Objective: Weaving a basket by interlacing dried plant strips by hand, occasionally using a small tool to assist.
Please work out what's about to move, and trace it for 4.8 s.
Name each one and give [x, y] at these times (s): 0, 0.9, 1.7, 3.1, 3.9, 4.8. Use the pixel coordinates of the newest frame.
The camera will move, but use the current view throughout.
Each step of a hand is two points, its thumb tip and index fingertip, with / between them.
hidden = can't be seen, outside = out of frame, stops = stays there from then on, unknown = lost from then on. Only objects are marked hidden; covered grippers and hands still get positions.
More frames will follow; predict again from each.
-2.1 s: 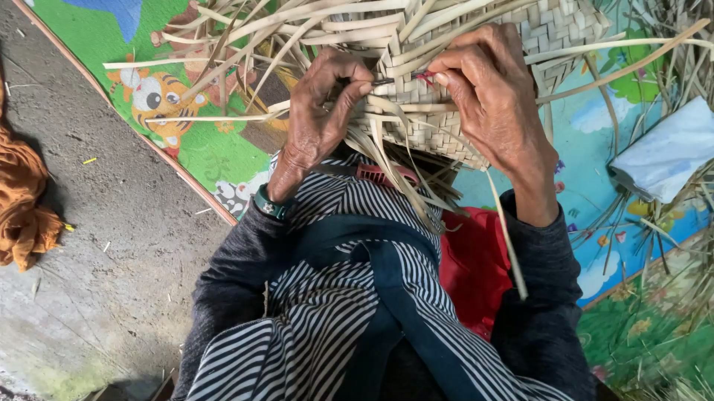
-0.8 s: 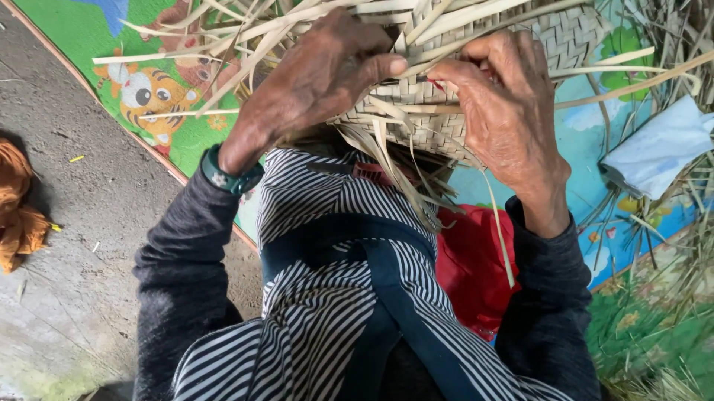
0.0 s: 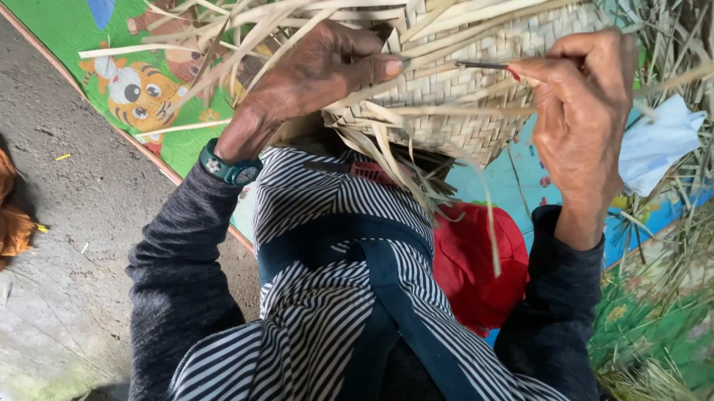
partly woven straw basket: [441, 65] [438, 69] [428, 58] [428, 55] [421, 48] [441, 52]
small red-handled metal weaving tool: [498, 67] [697, 60] [424, 100] [454, 50] [395, 94] [422, 56]
left hand: [400, 70]/[369, 98] [394, 71]/[373, 92] [359, 109]/[378, 77] [394, 106]/[389, 96] [375, 93]/[378, 67] [391, 92]/[397, 89]
right hand: [523, 58]/[514, 61] [711, 80]/[706, 57] [436, 71]/[430, 60] [451, 47]/[456, 44] [398, 78]/[394, 64] [406, 84]/[416, 86]

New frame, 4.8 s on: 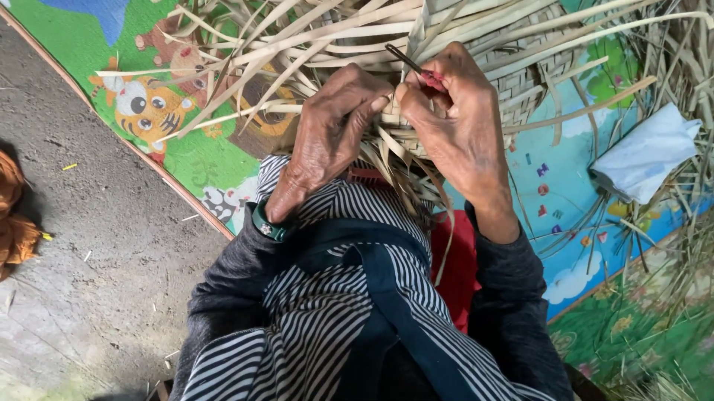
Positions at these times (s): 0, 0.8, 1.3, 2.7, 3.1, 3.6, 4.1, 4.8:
partly woven straw basket: [435, 65] [428, 71] [424, 69] [416, 69] [418, 69] [425, 74] stops
small red-handled metal weaving tool: [417, 69] [469, 82] [436, 84] [448, 112] [394, 184] [376, 167] [380, 165] [396, 190]
left hand: [387, 104]/[394, 100] [366, 93]/[367, 109] [376, 129]/[372, 114] [362, 97]/[357, 110] [352, 117]/[367, 103] [367, 116]/[372, 109] [381, 114]/[376, 110] [379, 98]/[370, 108]
right hand: [402, 95]/[412, 98] [464, 73]/[456, 59] [443, 79]/[443, 72] [442, 82]/[443, 77] [387, 162]/[397, 152] [373, 152]/[393, 140] [382, 154]/[390, 151] [384, 172]/[402, 160]

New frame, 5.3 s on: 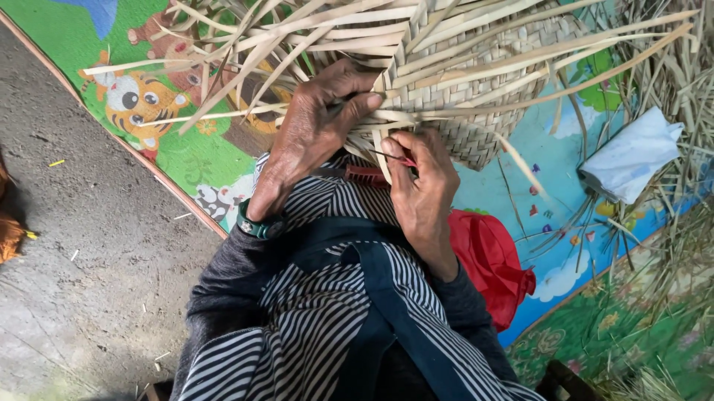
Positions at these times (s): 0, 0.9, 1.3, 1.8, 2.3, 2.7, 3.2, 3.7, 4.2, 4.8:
small red-handled metal weaving tool: [397, 158] [374, 175] [417, 191] [607, 190] [490, 78] [477, 68] [460, 58] [458, 100] [549, 139] [444, 74]
left hand: [382, 103]/[383, 97] [380, 90]/[376, 101] [371, 86]/[367, 100] [382, 96]/[370, 104] [377, 90]/[377, 89] [375, 88]/[368, 97] [392, 120]/[385, 89] [394, 108]/[383, 73] [370, 84]/[376, 87] [369, 87]/[378, 84]
right hand: [386, 153]/[392, 136] [381, 163]/[385, 164] [403, 193]/[419, 171] [621, 182]/[618, 183] [493, 82]/[502, 73] [483, 73]/[486, 58] [466, 64]/[467, 43] [456, 89]/[471, 98] [560, 145]/[565, 110] [469, 76]/[447, 66]

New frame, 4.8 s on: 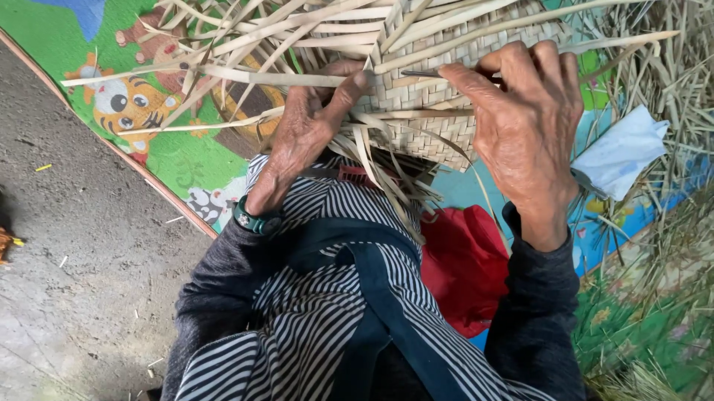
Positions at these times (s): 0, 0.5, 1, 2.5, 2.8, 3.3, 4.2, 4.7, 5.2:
small red-handled metal weaving tool: [440, 74] [438, 77] [430, 73] [412, 69] [410, 69] [402, 68] [404, 68] stops
left hand: [366, 86]/[374, 84] [380, 90]/[383, 83] [364, 72]/[369, 95] [348, 138]/[376, 57] [359, 111]/[397, 65] [360, 86]/[358, 82] [365, 85]/[363, 78] [365, 87]/[362, 77] [370, 82]/[367, 78]
right hand: [464, 76]/[442, 66] [467, 70]/[441, 69] [439, 65]/[433, 65] [432, 61]/[419, 60] [431, 60]/[420, 58] [421, 71]/[419, 66] [423, 71]/[422, 60] stops

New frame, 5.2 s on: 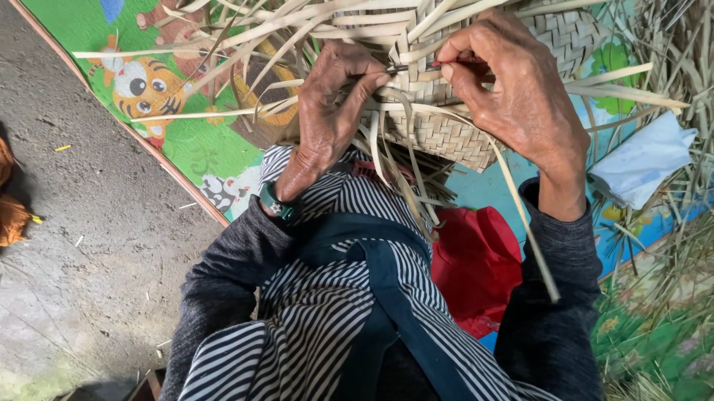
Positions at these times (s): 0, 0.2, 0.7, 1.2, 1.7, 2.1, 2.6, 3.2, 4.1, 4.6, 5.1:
small red-handled metal weaving tool: [428, 65] [429, 63] [433, 66] [435, 63] [438, 63] [443, 82] [452, 78] [511, 60] [508, 54] [524, 66] [504, 116]
left hand: [388, 81]/[384, 77] [391, 78]/[382, 53] [395, 73]/[403, 69] [398, 76]/[397, 72] [409, 71]/[390, 20] [399, 96]/[424, 53] [403, 94]/[399, 79] [391, 104]/[396, 66] [388, 72]/[382, 58] [389, 76]/[377, 61] [380, 91]/[394, 27]
right hand: [448, 70]/[448, 60] [449, 67]/[447, 57] [441, 66]/[444, 64] [442, 63]/[446, 61] [445, 63]/[447, 61] [450, 84]/[443, 74] [492, 83]/[457, 74] [536, 69]/[517, 53] [530, 65]/[510, 44] [539, 72]/[524, 57] [456, 126]/[480, 72]

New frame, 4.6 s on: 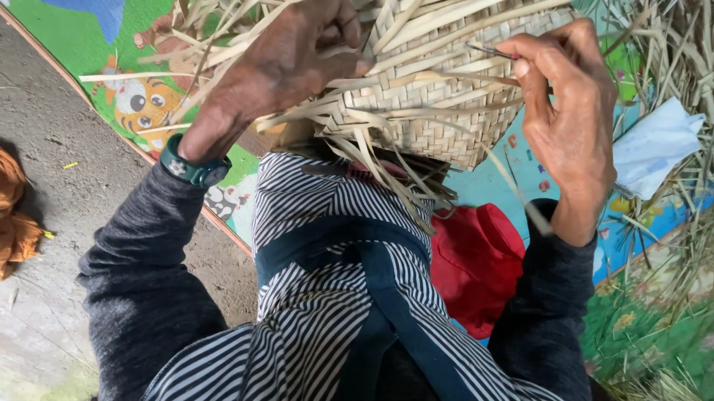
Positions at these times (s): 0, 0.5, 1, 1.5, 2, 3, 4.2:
small red-handled metal weaving tool: [502, 53] [483, 105] [454, 79] [444, 52] [431, 63] [454, 54] hidden
left hand: [367, 72]/[353, 59] [359, 88]/[363, 23] [353, 96]/[355, 78] [364, 81]/[359, 67] [363, 66]/[348, 69] [377, 91]/outside [368, 82]/[388, 3]
right hand: [518, 58]/[502, 44] [437, 119]/[456, 62] [444, 74]/[430, 44] [447, 49]/[449, 43] [430, 58]/[434, 52] [441, 60]/[446, 54] [707, 17]/[663, 26]

